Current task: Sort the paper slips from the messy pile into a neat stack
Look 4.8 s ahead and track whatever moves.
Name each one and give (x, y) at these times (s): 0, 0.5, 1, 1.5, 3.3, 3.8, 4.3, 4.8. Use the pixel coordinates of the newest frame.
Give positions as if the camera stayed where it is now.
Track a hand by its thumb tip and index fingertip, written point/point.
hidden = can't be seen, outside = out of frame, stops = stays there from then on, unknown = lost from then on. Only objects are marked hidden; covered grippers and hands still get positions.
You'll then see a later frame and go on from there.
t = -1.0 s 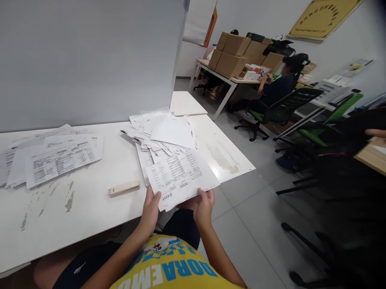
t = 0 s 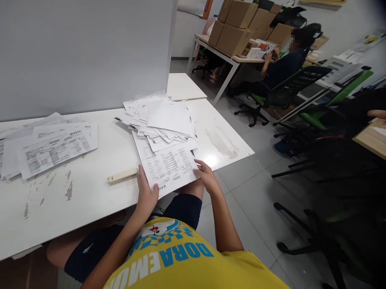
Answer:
printed table slips with logo: (171, 169) (164, 174) (165, 178) (162, 179) hidden (35, 145) (33, 146) (31, 148)
white slips with small grid form: (170, 116) (170, 116) (170, 116) (170, 116) (170, 116) (172, 110) (167, 104) (140, 134)
right hand: (193, 170)/(192, 161) (188, 174)/(189, 162) (190, 178)/(191, 166) (186, 178)/(186, 167) (158, 127)/(164, 116) (166, 126)/(166, 122) (183, 115)/(185, 124) (170, 152)/(165, 144)

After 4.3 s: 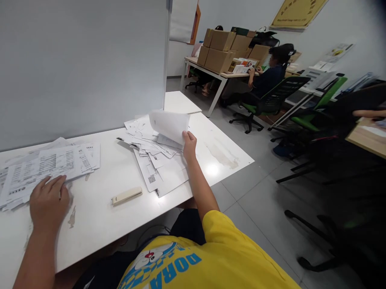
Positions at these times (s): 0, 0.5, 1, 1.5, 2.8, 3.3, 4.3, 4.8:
white slips with small grid form: (170, 127) (161, 154) (162, 166) (154, 178) (159, 195) (167, 190) (170, 194) (170, 195)
right hand: (184, 132)/(186, 140) (176, 172)/(170, 162) (192, 167)/(185, 159) (180, 171)/(174, 163) (181, 183)/(179, 176) (187, 187)/(186, 181) stops

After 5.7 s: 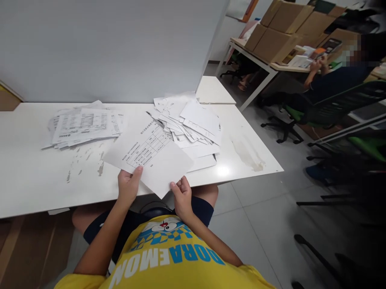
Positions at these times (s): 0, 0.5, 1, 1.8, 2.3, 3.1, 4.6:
white slips with small grid form: (149, 157) (93, 120) (91, 122) (93, 116) stops
white text document sheets: hidden (195, 116) (194, 121) (210, 132) (204, 123) (233, 146) (222, 155)
left hand: (140, 165)/(133, 155) (95, 131)/(79, 126) (114, 132)/(106, 124) (109, 130)/(109, 127) unknown
right hand: (173, 181)/(173, 172) (186, 135)/(191, 126) (191, 134)/(190, 131) (194, 130)/(209, 124) (196, 139)/(194, 135) (244, 161)/(237, 154) (226, 183)/(222, 179)

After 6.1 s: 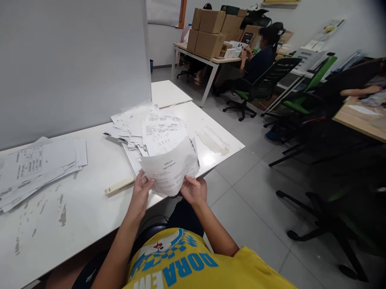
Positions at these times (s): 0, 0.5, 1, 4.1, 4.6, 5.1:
white text document sheets: (170, 167) (155, 174) (154, 177) hidden hidden (31, 167)
bank statement slips: (164, 136) (164, 136) (164, 136) (164, 136) (164, 136) (172, 153)
left hand: (153, 177)/(147, 167) (137, 185)/(128, 185) (136, 188)/(132, 184) unknown
right hand: (184, 175)/(182, 166) (180, 171)/(178, 163) (181, 168)/(179, 170) (168, 173)/(167, 167) (176, 159)/(177, 153) (167, 154)/(168, 150)

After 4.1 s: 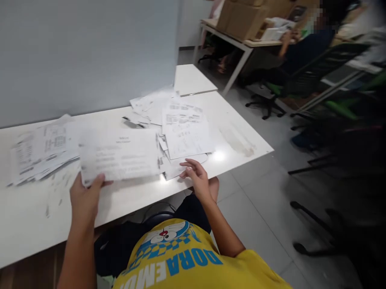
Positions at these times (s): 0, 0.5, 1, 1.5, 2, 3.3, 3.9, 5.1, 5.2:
bank statement slips: (187, 136) (187, 136) (193, 147) (197, 154) (194, 166) (184, 184) (182, 174) (176, 178) (176, 179)
right hand: (186, 167)/(185, 161) (195, 154)/(197, 146) (186, 146)/(186, 142) (206, 169)/(217, 159) (224, 176)/(224, 165) (205, 174)/(202, 169) (205, 174)/(201, 170) (198, 174)/(194, 170) (198, 174)/(194, 170)

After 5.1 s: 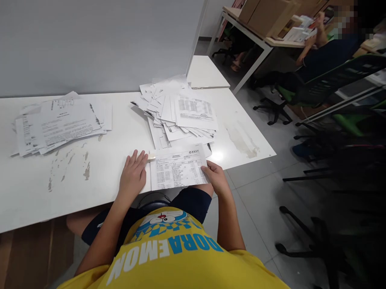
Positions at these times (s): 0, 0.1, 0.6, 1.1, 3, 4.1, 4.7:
bank statement slips: (178, 168) (178, 169) (194, 162) (93, 137) (45, 127) stops
slips with dense printed columns: (195, 111) (195, 111) (195, 111) (195, 111) (192, 109) (168, 170) (163, 157)
left hand: (142, 169)/(149, 154) (141, 170)/(149, 155) (143, 174)/(145, 158) (72, 142)/(46, 130) (48, 147)/(48, 147) (144, 174)/(147, 165) (141, 172)/(131, 159)
right hand: (201, 166)/(196, 162) (200, 166)/(196, 163) (217, 163)/(214, 158) (182, 152)/(179, 144) (189, 125)/(182, 120) (188, 164)/(199, 147) (192, 162)/(189, 155)

